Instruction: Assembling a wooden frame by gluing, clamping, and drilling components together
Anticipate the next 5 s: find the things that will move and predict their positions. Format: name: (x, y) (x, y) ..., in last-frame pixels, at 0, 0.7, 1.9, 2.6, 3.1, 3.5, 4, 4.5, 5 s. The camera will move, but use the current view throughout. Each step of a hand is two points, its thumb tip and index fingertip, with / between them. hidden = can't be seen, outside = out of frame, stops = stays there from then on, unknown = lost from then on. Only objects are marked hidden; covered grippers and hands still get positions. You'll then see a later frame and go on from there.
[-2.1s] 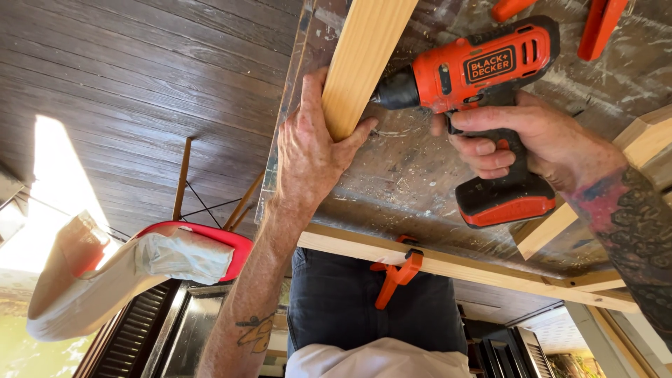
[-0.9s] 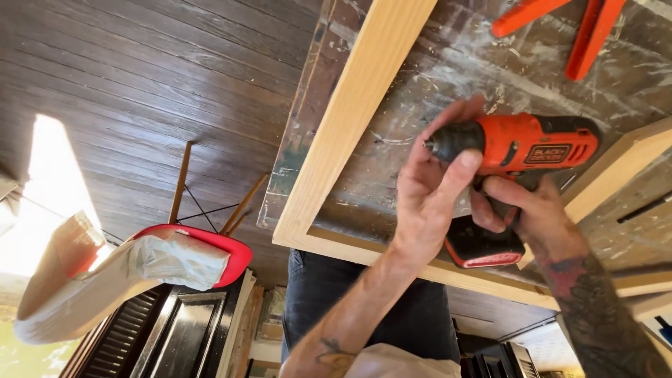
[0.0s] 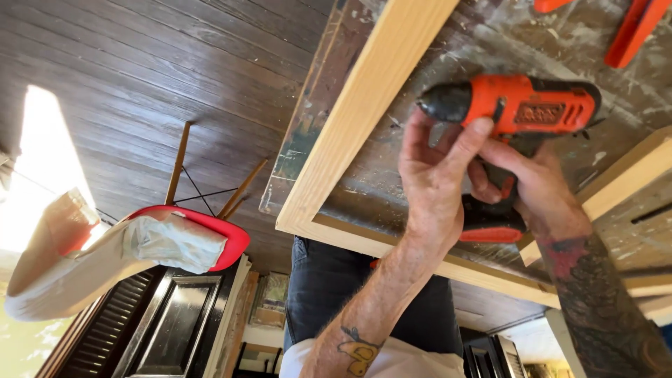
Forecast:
orange and black cordless drill: (514, 131) (512, 100) (507, 92) (505, 91) (509, 87) (510, 84) (510, 86) (512, 82) (517, 83)
left hand: (485, 129)/(447, 100) (421, 88)/(416, 104) (428, 92)/(424, 104) (413, 88)/(434, 79) (420, 104)/(429, 99) (418, 93)/(424, 105) (418, 99)/(426, 92) (419, 85)/(424, 100) (420, 80)/(437, 91)
right hand: (476, 141)/(477, 163) (466, 119)/(458, 115) (470, 112)/(454, 116) (468, 114)/(461, 114) (470, 114)/(460, 111) (472, 109)/(455, 104) (471, 107)/(457, 107) stops

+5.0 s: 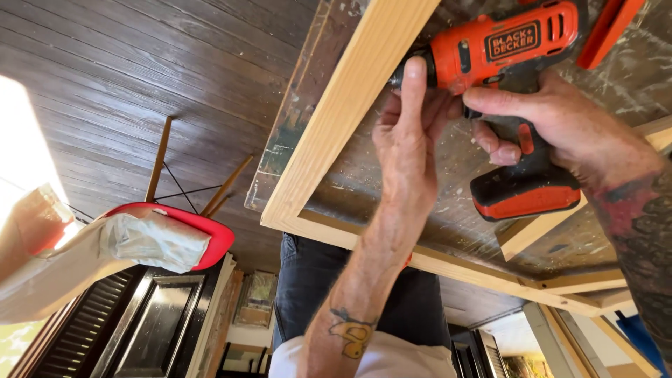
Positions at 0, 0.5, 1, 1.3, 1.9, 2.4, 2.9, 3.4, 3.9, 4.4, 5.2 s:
orange and black cordless drill: (509, 79) (509, 78) (505, 74) (510, 74) (509, 74) (511, 71) (515, 69) (515, 75) (531, 83) (523, 88) (519, 81)
left hand: (417, 74)/(431, 85) (420, 80)/(435, 72) (422, 84)/(430, 71) (376, 125)/(341, 105) (383, 99)/(334, 55) (387, 96)/(335, 53) (386, 96)/(338, 52) (392, 93)/(342, 51) (478, 52)/(496, 32) (441, 62)/(448, 40) (473, 131)/(463, 105)
right hand: (463, 102)/(455, 100) (463, 95)/(451, 92) (462, 91)/(444, 91) (459, 107)/(458, 100) (479, 98)/(450, 92) (473, 98)/(466, 114) (476, 98)/(464, 113) (480, 99)/(460, 119) (485, 111)/(490, 121) (485, 110)/(457, 107) (484, 104)/(453, 111)

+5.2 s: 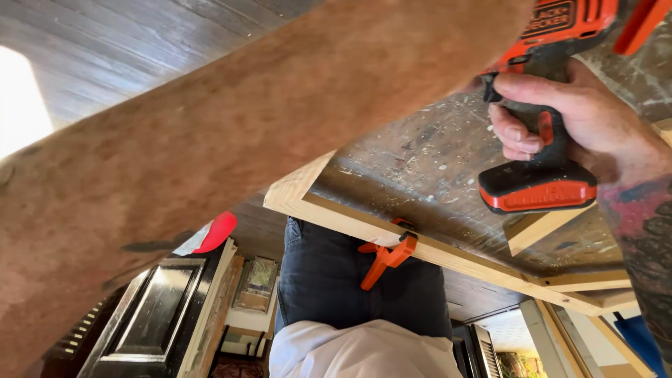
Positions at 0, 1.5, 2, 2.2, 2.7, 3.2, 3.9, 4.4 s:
orange and black cordless drill: (541, 61) (536, 104) (542, 101) (534, 96) (546, 60) (541, 44) (537, 54) (532, 53)
left hand: (485, 115)/(476, 86) (468, 118)/(438, 73) (504, 108)/(456, 85) (496, 101)/(439, 59) (476, 71)/(434, 47) (468, 64)/(431, 59) (441, 43)/(430, 48) (438, 49)/(420, 54)
right hand: (500, 85)/(464, 93) (535, 122)/(500, 134) (529, 120)/(481, 120) (518, 115)/(507, 147) (506, 81)/(484, 81) (503, 67)/(480, 70) (493, 81)/(481, 90) (493, 83)/(475, 86)

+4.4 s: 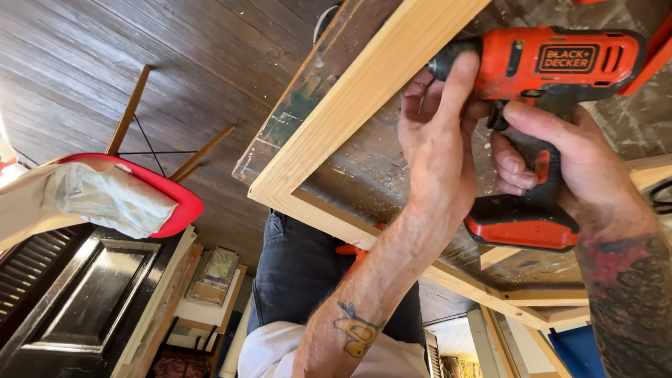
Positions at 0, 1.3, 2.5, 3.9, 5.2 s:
orange and black cordless drill: (546, 92) (545, 87) (540, 85) (540, 87) (513, 153)
left hand: (463, 73)/(438, 73) (464, 80)/(467, 75) (467, 58)/(467, 79) (443, 62)/outside (404, 77)/outside
right hand: (507, 113)/(488, 113) (512, 109)/(482, 97) (505, 100)/(474, 112) (516, 96)/(497, 115) (513, 148)/(493, 132)

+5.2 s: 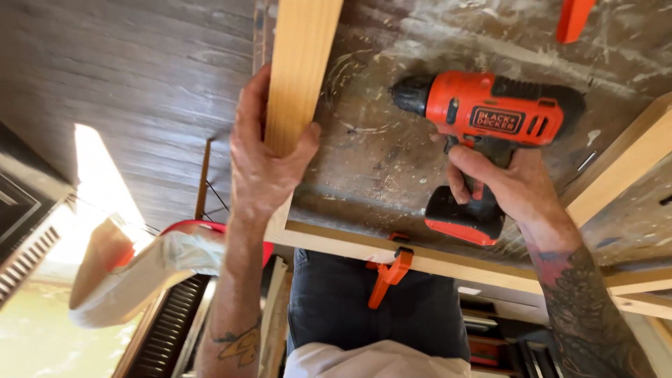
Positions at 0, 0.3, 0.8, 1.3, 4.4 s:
orange and black cordless drill: (488, 142) (500, 103) (523, 95) (537, 111) (408, 93)
left hand: (312, 123)/(269, 70) (309, 113)/(300, 71) (303, 111)/(304, 76) (299, 110)/(301, 89) outside
right hand: (452, 149)/(435, 136) (475, 112)/(456, 97) (535, 41)/(541, 37) unknown

